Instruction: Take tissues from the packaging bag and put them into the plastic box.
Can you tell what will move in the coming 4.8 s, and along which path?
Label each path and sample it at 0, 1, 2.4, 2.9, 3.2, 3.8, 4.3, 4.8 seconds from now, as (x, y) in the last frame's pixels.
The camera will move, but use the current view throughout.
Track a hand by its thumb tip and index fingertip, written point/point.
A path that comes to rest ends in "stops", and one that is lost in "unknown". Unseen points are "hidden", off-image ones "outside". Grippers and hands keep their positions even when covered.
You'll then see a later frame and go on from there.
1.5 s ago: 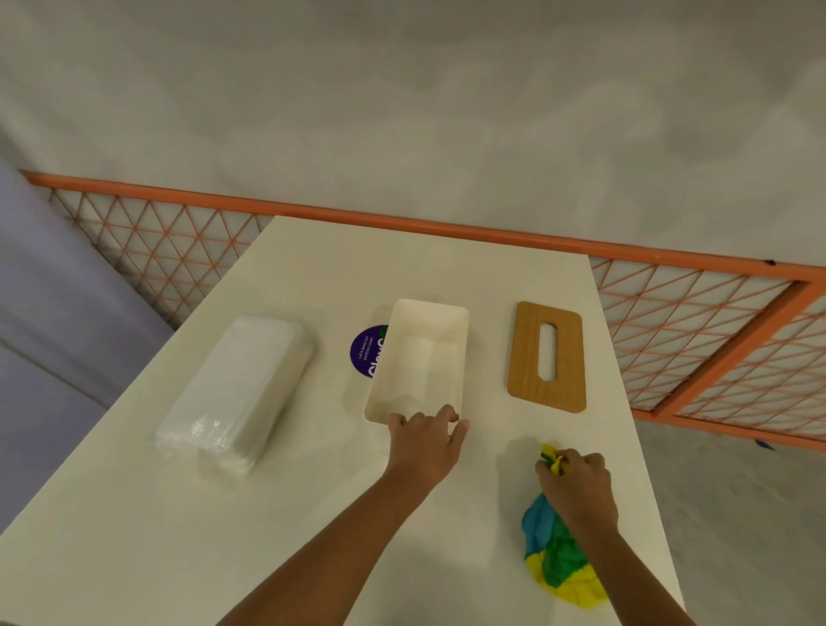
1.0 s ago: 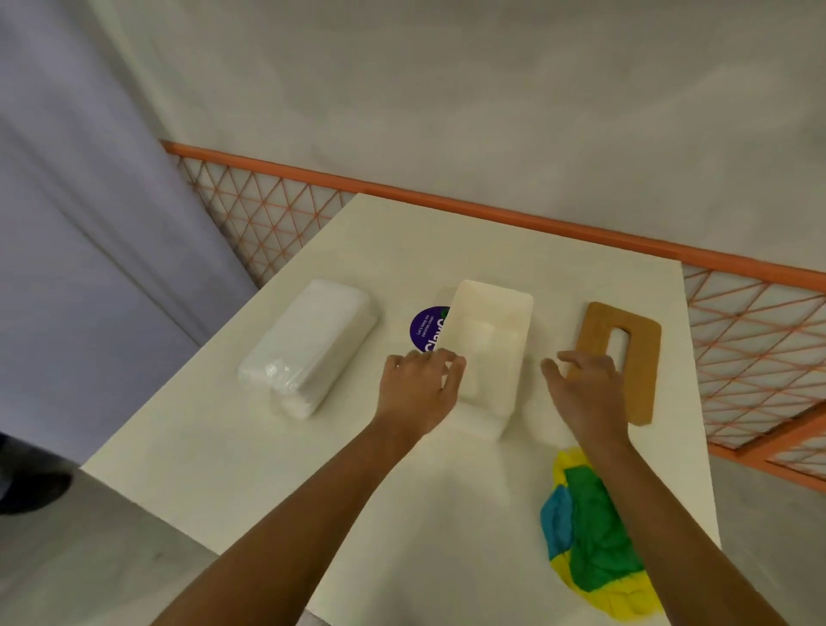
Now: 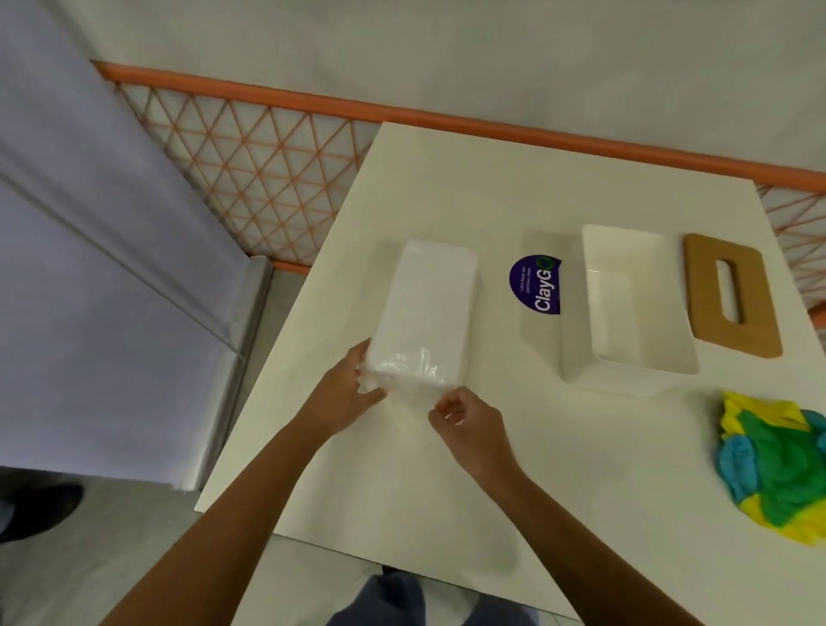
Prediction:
clear plastic tissue bag: (423, 319) (448, 276) (446, 294) (437, 303) (446, 303) (440, 297) (427, 343) (447, 361)
left hand: (393, 387)/(374, 340) (432, 293)/(405, 271) (429, 355)/(421, 363) (400, 363)/(398, 367) (418, 366)/(395, 345) (411, 335)/(411, 328) (526, 403)/(519, 396) (469, 416)/(483, 315)
right hand: (433, 408)/(434, 403) (456, 322)/(467, 318) (465, 360)/(471, 361) (478, 374)/(478, 378) (507, 378)/(507, 374) (470, 382)/(463, 362) (536, 379)/(535, 371) (536, 392)/(526, 375)

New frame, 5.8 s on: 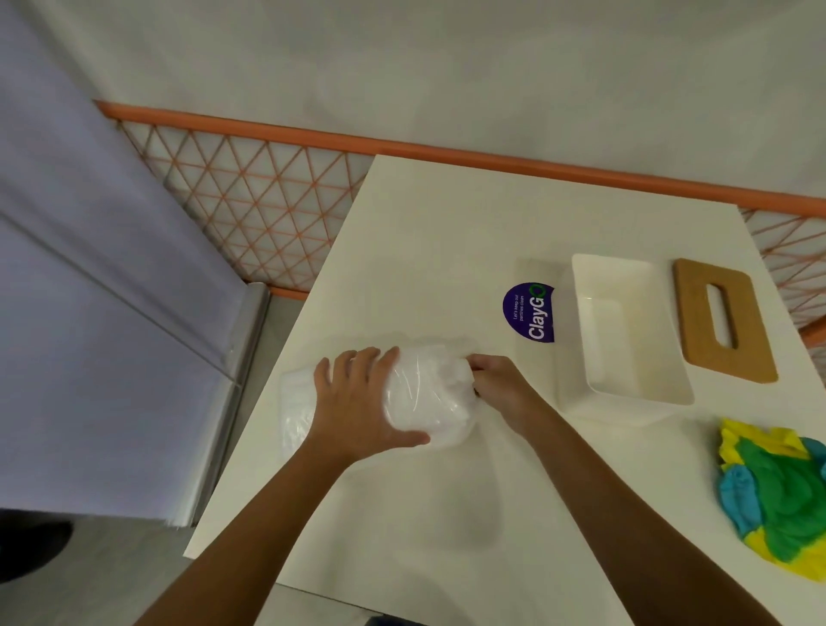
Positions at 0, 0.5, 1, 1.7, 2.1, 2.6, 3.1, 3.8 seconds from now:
clear plastic tissue bag: (378, 400) (382, 394) (384, 394) (389, 397) (399, 406) (474, 357) stops
stack of white tissues: hidden hidden (443, 387) (448, 379) (491, 359) (623, 302) (645, 299) (655, 296)
left hand: (431, 434)/(388, 360) (422, 431)/(385, 356) (418, 435)/(388, 361) (416, 435)/(386, 360) (420, 442)/(385, 346) (507, 302)/(464, 278) (586, 306)/(549, 273) (590, 243)/(592, 208)
right hand: (455, 378)/(443, 372) (464, 384)/(458, 382) (478, 379)/(459, 360) (474, 356)/(469, 350) (530, 326)/(528, 315) (662, 256)/(659, 240) (695, 269)/(701, 274) (693, 286)/(700, 263)

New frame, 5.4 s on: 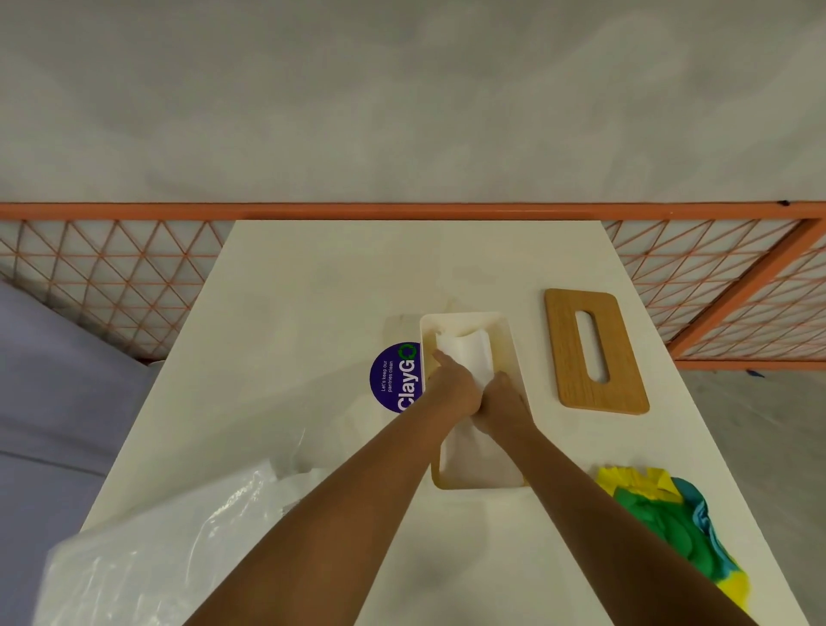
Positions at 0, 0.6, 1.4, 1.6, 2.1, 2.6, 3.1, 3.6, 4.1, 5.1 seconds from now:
clear plastic tissue bag: (168, 549) (168, 549) (168, 549) (168, 549) (168, 549) (168, 549) outside (113, 618) (126, 609) (161, 602)
stack of white tissues: (472, 400) (489, 385) (487, 402) (485, 405) (474, 426) stops
left hand: (460, 382)/(416, 356) (478, 348)/(439, 324) (462, 356)/(459, 321) (456, 344)/(451, 326) (454, 338)/(455, 306) (300, 397)/(300, 366) (240, 588)/(198, 469) (246, 592)/(204, 476) (237, 593)/(198, 478) (224, 613)/(200, 488)
right hand: (462, 398)/(490, 379) (495, 333)/(495, 340) (492, 351)/(500, 339) (493, 362)/(506, 330) (492, 370)/(496, 335) (374, 443)/(361, 434) (304, 494)/(288, 491) (286, 520)/(287, 478) (311, 481)/(299, 481) (323, 459)/(312, 444)

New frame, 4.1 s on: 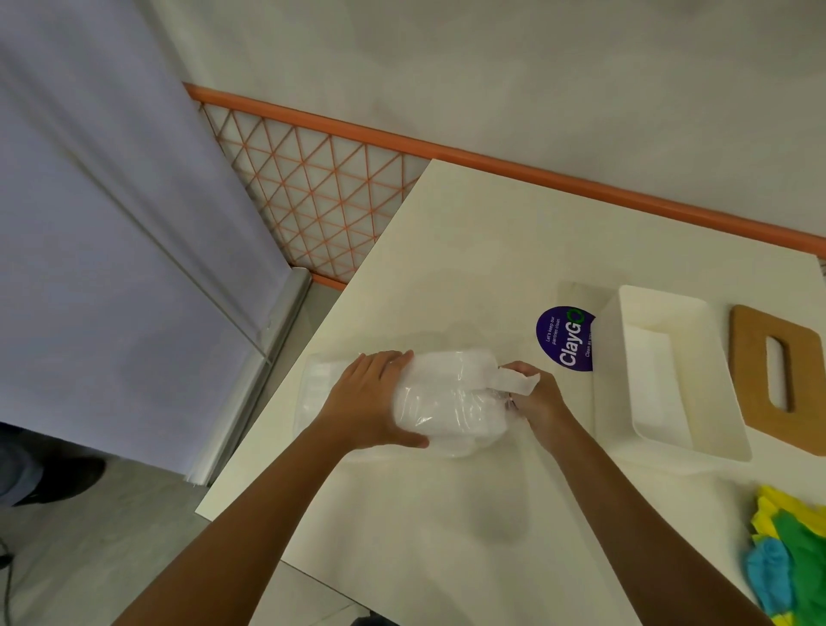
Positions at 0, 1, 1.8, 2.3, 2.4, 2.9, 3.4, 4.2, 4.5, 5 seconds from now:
stack of white tissues: hidden (477, 382) (654, 320) (692, 337) (690, 340) (699, 347) (657, 376) (662, 384) stops
left hand: (430, 439)/(410, 346) (431, 445)/(408, 355) (559, 304)/(511, 289) (623, 332)/(616, 298) (623, 321)/(610, 283) (690, 274)/(702, 245) (667, 308)/(682, 298) (645, 309)/(654, 288) (530, 312)/(536, 287) (445, 414)/(414, 336)
right hand: (493, 384)/(490, 378) (512, 369)/(502, 355) (724, 292)/(720, 276) (757, 333)/(749, 334) (759, 346)/(749, 331) (743, 394)/(742, 371) (701, 415)/(709, 386) (685, 367)/(678, 346) (572, 355)/(557, 346) (516, 393)/(488, 372)

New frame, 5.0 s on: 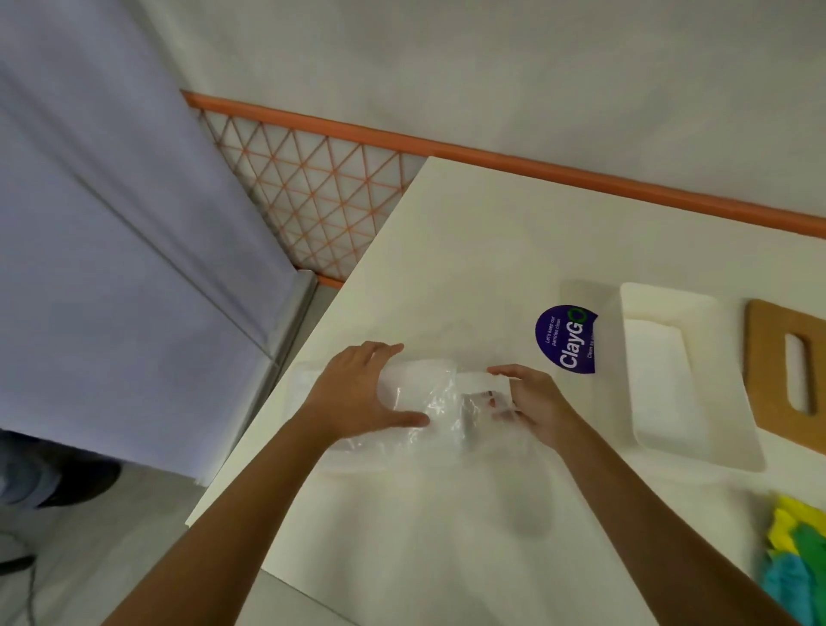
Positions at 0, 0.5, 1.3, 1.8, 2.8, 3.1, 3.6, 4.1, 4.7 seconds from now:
stack of white tissues: hidden hidden hidden hidden (453, 399) (478, 383) (589, 355) (711, 307) (688, 351)
left hand: (431, 424)/(403, 342) (424, 464)/(404, 365) (430, 458)/(407, 360) (430, 458)/(404, 357) (426, 454)/(400, 356) (428, 459)/(399, 356) (498, 353)/(445, 301) (621, 315)/(601, 343) (652, 329)/(643, 306)
right hand: (510, 399)/(481, 377) (455, 397)/(457, 387) (452, 391)/(461, 375) (462, 392)/(446, 393) (480, 387)/(470, 385) (515, 367)/(516, 351) (650, 332)/(648, 311) (784, 325)/(797, 310) (732, 380)/(730, 363)

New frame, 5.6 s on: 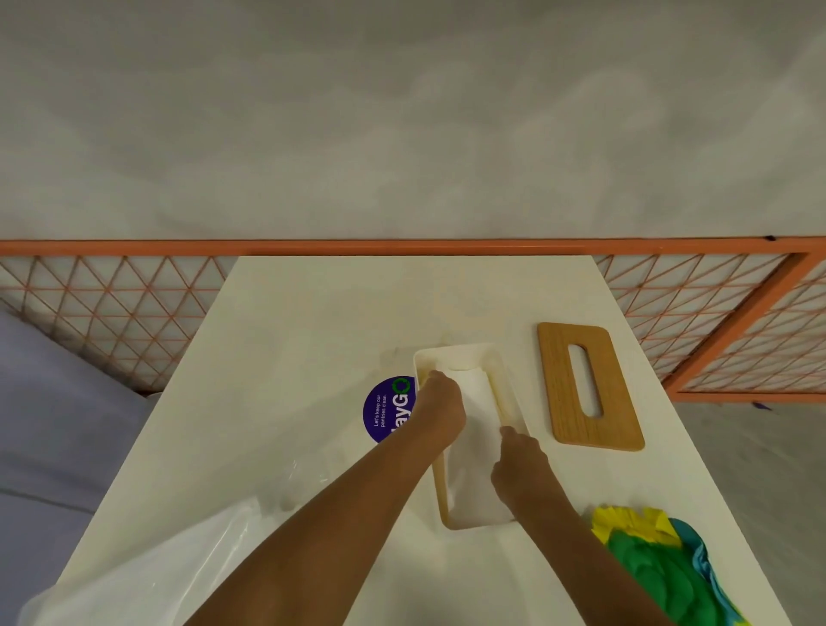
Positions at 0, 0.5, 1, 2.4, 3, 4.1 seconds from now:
clear plastic tissue bag: (148, 577) (148, 577) (148, 577) outside outside outside
stack of white tissues: (474, 443) (461, 457) stops
stack of white tissues: hidden hidden hidden (265, 552) (272, 551) (413, 422)
left hand: (443, 402)/(434, 387) (382, 393)/(378, 375) (237, 524)/(216, 485) outside/(185, 521) outside/(189, 523) (337, 430)/(313, 406)
right hand: (499, 448)/(500, 421) (420, 433)/(410, 416) (332, 505)/(319, 498) (288, 532)/(292, 518) (284, 524)/(283, 508) (457, 392)/(461, 368)

